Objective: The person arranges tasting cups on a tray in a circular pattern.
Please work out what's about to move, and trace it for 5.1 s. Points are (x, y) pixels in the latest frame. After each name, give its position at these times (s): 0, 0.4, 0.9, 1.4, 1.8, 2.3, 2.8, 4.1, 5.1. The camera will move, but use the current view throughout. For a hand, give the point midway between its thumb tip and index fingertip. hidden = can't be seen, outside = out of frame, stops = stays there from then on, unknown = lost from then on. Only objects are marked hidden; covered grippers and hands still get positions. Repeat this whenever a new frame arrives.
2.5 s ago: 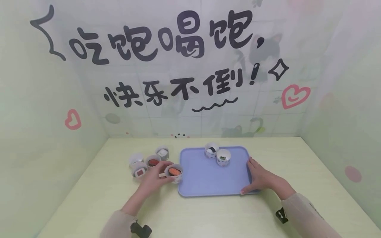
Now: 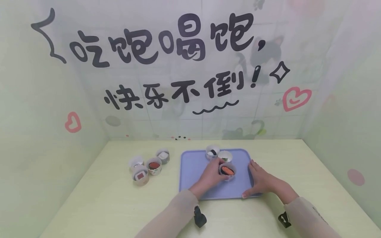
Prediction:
left hand: (222, 170) (220, 169) (212, 168) (201, 168) (188, 168) (162, 165) (135, 165) (135, 175) (137, 174)

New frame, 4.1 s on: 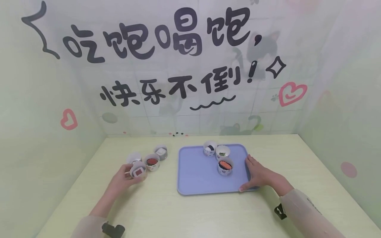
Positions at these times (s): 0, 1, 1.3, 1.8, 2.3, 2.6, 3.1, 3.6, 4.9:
tasting cup with red-centered square sushi: (138, 172) (140, 173) (143, 173) (149, 173) (160, 171) (168, 169) (179, 170) (191, 173) (216, 176)
left hand: (133, 171) (134, 171) (138, 170) (144, 170) (155, 168) (163, 167) (174, 168) (187, 171) (212, 175)

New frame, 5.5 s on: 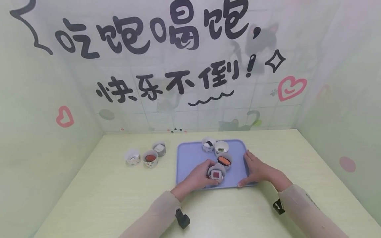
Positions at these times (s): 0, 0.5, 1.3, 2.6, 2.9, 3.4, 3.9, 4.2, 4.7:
tasting cup with dark red sushi: (150, 159) (150, 159) (150, 159) (150, 159) (150, 159) (150, 158) (151, 159) (154, 159) (167, 158)
left hand: (212, 173) (210, 173) (187, 161) (147, 153) (146, 152) (146, 154) (146, 154) (149, 154) (163, 154)

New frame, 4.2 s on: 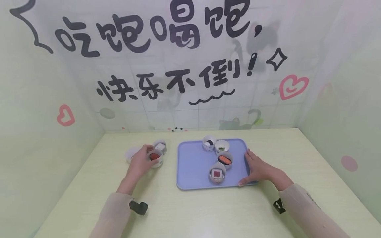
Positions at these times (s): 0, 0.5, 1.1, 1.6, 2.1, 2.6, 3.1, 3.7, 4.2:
tasting cup with dark red sushi: (155, 158) (168, 158) (185, 162) (195, 164) (201, 167) stops
left hand: (150, 153) (163, 153) (181, 158) (192, 161) (198, 164) (199, 166) (198, 165) (189, 162) (173, 154)

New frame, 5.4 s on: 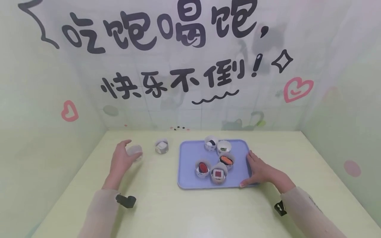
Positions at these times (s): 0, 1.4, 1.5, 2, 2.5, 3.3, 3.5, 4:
white tasting cup with pale sushi: (135, 153) (136, 151) (137, 151) (146, 147) (159, 145) (183, 150) (188, 153) (194, 157)
left hand: (130, 146) (129, 150) (130, 149) (139, 145) (151, 142) (177, 148) (183, 151) (189, 156)

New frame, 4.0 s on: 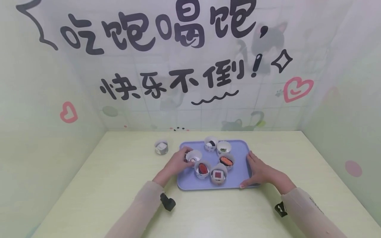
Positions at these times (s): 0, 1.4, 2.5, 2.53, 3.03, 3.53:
tasting cup with white square sushi: (161, 147) (161, 147) (164, 144) (165, 144) (175, 138) (189, 140)
left hand: (188, 157) (159, 137) (160, 142) (160, 141) (171, 137) (185, 138)

